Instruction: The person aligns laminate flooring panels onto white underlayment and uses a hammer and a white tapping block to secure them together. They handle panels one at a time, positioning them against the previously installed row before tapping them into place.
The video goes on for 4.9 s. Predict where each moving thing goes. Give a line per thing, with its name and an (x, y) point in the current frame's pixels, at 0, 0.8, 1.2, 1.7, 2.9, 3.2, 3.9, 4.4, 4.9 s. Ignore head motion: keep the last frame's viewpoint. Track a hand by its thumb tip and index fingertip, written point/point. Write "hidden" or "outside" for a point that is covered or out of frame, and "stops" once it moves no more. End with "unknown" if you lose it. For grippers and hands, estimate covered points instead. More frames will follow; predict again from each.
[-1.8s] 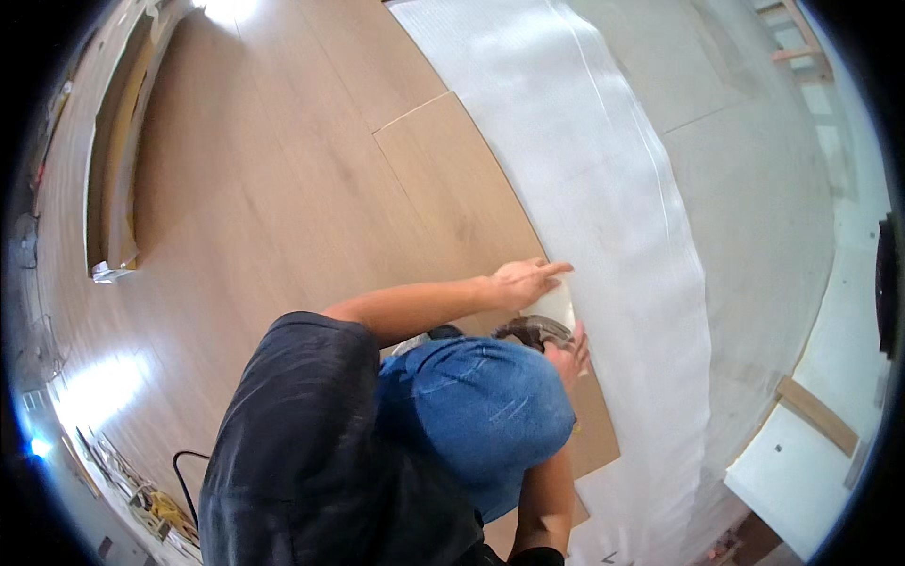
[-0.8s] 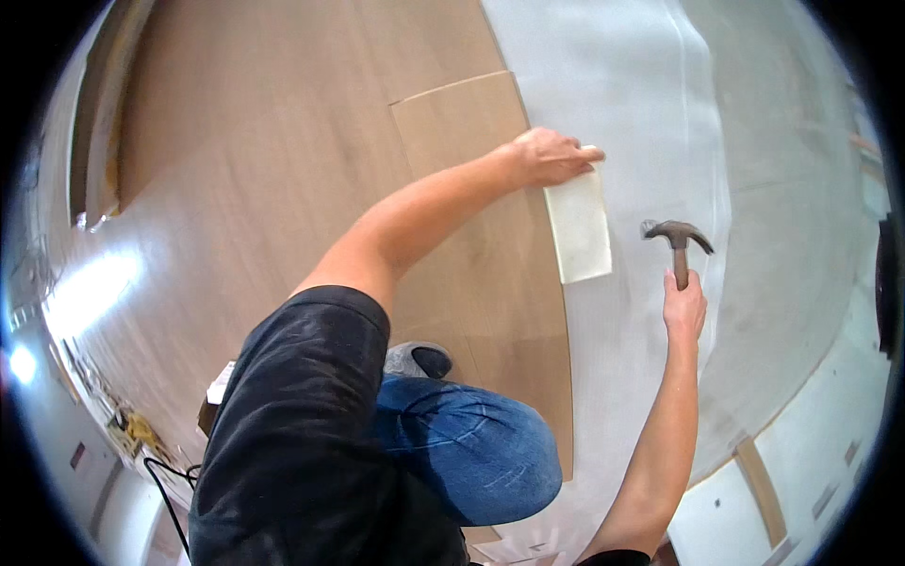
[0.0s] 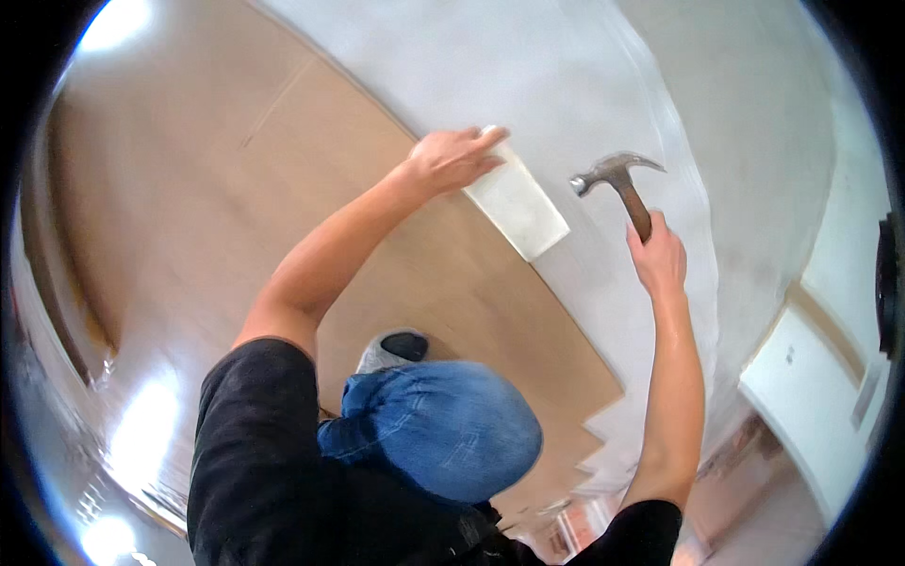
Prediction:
claw hammer: (632, 202) (682, 243) (678, 254) (675, 253) (608, 94) (584, 36) (551, 32) (446, 80) (519, 150)
white tapping block: (512, 198) (600, 259) (601, 266) (602, 265) (417, 56) (428, 63) (423, 58) (427, 45) (503, 107)
left hand: (496, 163)/(501, 133) (575, 248)/(593, 209) (578, 259)/(596, 219) (576, 257)/(598, 220) (375, 48)/outside (402, 45)/(410, 3) (401, 44)/(411, 5) (313, 74)/(293, 39) (235, 86)/(229, 55)
right hand: (631, 223)/(644, 215) (694, 255)/(692, 251) (696, 269)/(692, 266) (692, 272)/(690, 268) (607, 117)/(621, 119) (576, 60)/(583, 58) (553, 48)/(563, 41) (439, 107)/(465, 88) (528, 178)/(543, 167)

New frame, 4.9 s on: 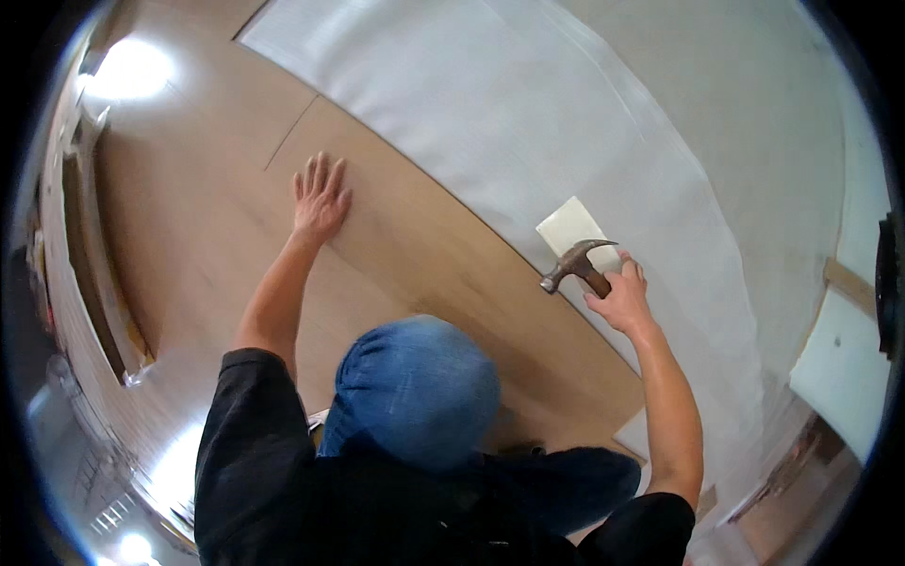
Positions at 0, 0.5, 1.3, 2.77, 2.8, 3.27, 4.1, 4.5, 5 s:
claw hammer: (591, 277) (544, 344) (550, 249) (589, 306) (587, 306) (589, 312) (589, 309) stops
white tapping block: (580, 241) (579, 319) (579, 238) (563, 246) stops
left hand: (354, 198)/(345, 167) (259, 142)/(271, 122) (494, 238)/(497, 235) (563, 257)/(553, 254) stops
right hand: (597, 302)/(609, 290) (534, 341)/(542, 347) (539, 252)/(549, 261) (582, 310)/(586, 315) (583, 310)/(586, 315) (586, 315)/(588, 322) stops

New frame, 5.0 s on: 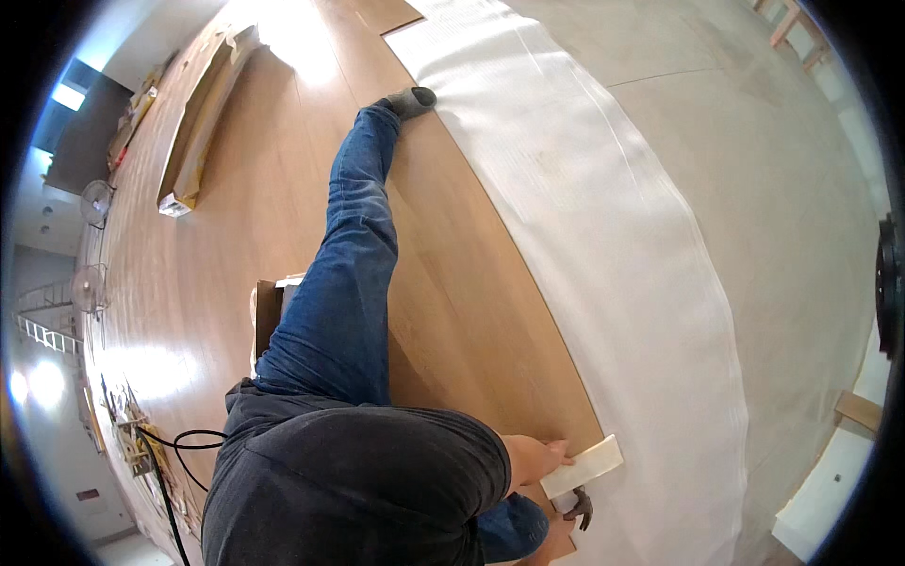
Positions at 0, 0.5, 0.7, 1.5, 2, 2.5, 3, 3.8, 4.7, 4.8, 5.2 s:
claw hammer: (574, 512) (581, 501) (587, 485) (558, 486) (482, 372) (423, 278) hidden hidden hidden hidden hidden
white tapping block: (583, 467) (587, 463) (587, 463) hidden hidden (434, 265) (421, 257) (396, 242) stops
laminate flooring panel: (198, 120) (198, 120) (198, 120) (198, 120) (198, 120) (198, 120) (198, 120) (198, 120) (214, 79) (211, 79) (226, 75)
long open cardboard flooring box: (198, 120) (198, 120) (198, 120) (198, 120) (198, 120) (198, 120) (162, 114) (189, 117) (235, 103) stops
left hand: (572, 466)/(560, 452) (517, 414)/(531, 410) (390, 240)/(402, 234) (294, 397)/(298, 391) (219, 261)/(224, 256) (171, 156)/(172, 154) (190, 154)/(179, 152) (223, 139)/(225, 142) (241, 139)/(225, 138) (246, 139)/(230, 136) (246, 157)/(240, 139)
right hand: (564, 524)/(564, 525) (571, 492)/(574, 489) (581, 471)/(585, 468) (567, 470)/(576, 469) (470, 364)/(484, 369) (429, 313)/(441, 317) (567, 215)/(561, 221) (598, 224)/(593, 240) (496, 145)/(509, 167) (489, 149)/(500, 173) (458, 130)/(466, 149)

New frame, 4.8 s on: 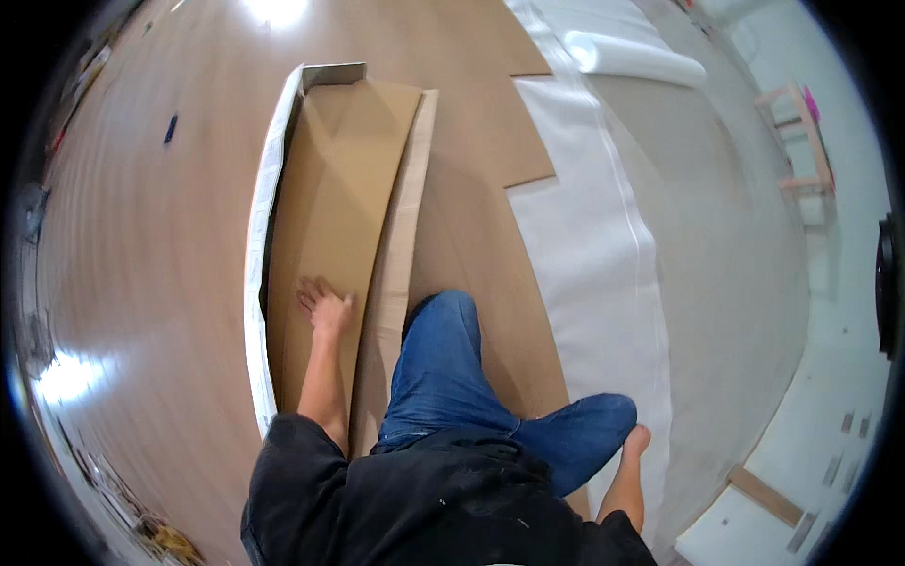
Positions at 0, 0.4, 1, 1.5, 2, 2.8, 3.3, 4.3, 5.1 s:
laminate flooring panel: (328, 241) (317, 209) (305, 242) (569, 284) (654, 304) (579, 308) (582, 337) (569, 368) (585, 358)
left hand: (354, 299)/(312, 279) (335, 304)/(319, 275) (298, 280)/(289, 258) (645, 322)/(644, 280) (663, 239)/(642, 223) (612, 268)/(591, 267) (595, 260)/(580, 256) (569, 303)/(597, 293) (581, 320)/(610, 307)
right hand: (639, 424)/(634, 427) (632, 416)/(627, 417) (635, 413)/(636, 409) (745, 368)/(771, 354) (676, 324)/(679, 342) (620, 359)/(620, 373) (626, 400)/(624, 411) (616, 386)/(608, 395) (624, 403)/(619, 408)

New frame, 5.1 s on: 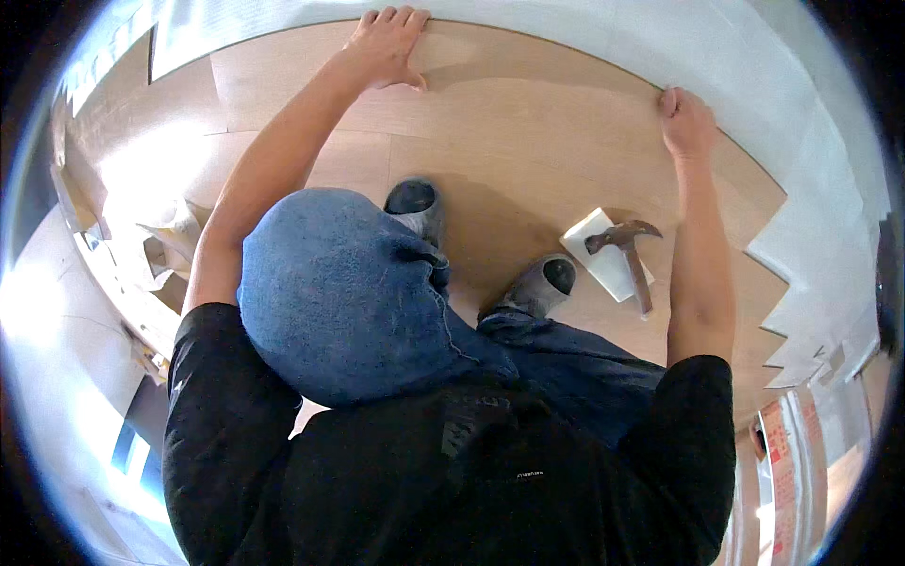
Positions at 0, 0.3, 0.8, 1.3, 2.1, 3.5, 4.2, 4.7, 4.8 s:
claw hammer: (631, 256) (631, 256) (613, 232) (641, 282) (469, 51) outside outside (682, 14) (663, 23)
white tapping block: (607, 255) (607, 255) (607, 255) (596, 206) (368, 14) (353, 23) (425, 21) (633, 47) (637, 52)
laminate flooring panel: (523, 88) (506, 104) (480, 92) (469, 134) stops
left hand: (417, 87)/(427, 17) (390, 92)/(396, 25) (387, 57)/(382, 26) (502, 132)/(507, 121) outside outside (417, 26)/outside (615, 74)/(610, 30) (616, 75)/(612, 30)
right hand: (662, 95)/(667, 102) (663, 140)/(678, 131) (609, 254)/(615, 238) (618, 256)/(625, 249) (536, 69)/(559, 62) outside outside (730, 38)/(733, 45) (726, 29)/(729, 36)

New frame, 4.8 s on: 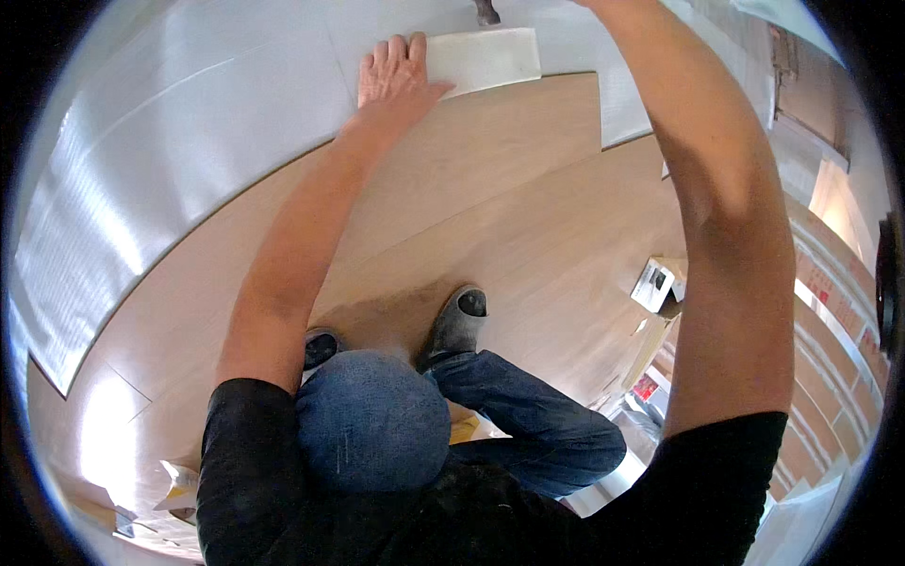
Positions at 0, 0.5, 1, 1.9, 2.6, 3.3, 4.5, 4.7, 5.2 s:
claw hammer: (489, 10) outside outside (139, 138) (305, 128) hidden (614, 135) (615, 137) (668, 146)
white tapping block: (474, 62) (459, 59) (217, 194) (155, 249) (244, 120) hidden (613, 109) (613, 111) (619, 126)
left hand: (447, 79)/(420, 33) (438, 92)/(406, 32) (189, 265)/(145, 211) (120, 281)/(102, 270) (204, 351)/(174, 347) (258, 428)/(154, 369) (601, 179)/(592, 169) (606, 177)/(598, 167) (605, 174)/(605, 155)
right hand: outside outside outside (154, 154)/(154, 125) (333, 142)/(318, 105) (591, 205)/(591, 190) (612, 146)/(615, 141) (612, 146)/(615, 140) (661, 143)/(658, 144)

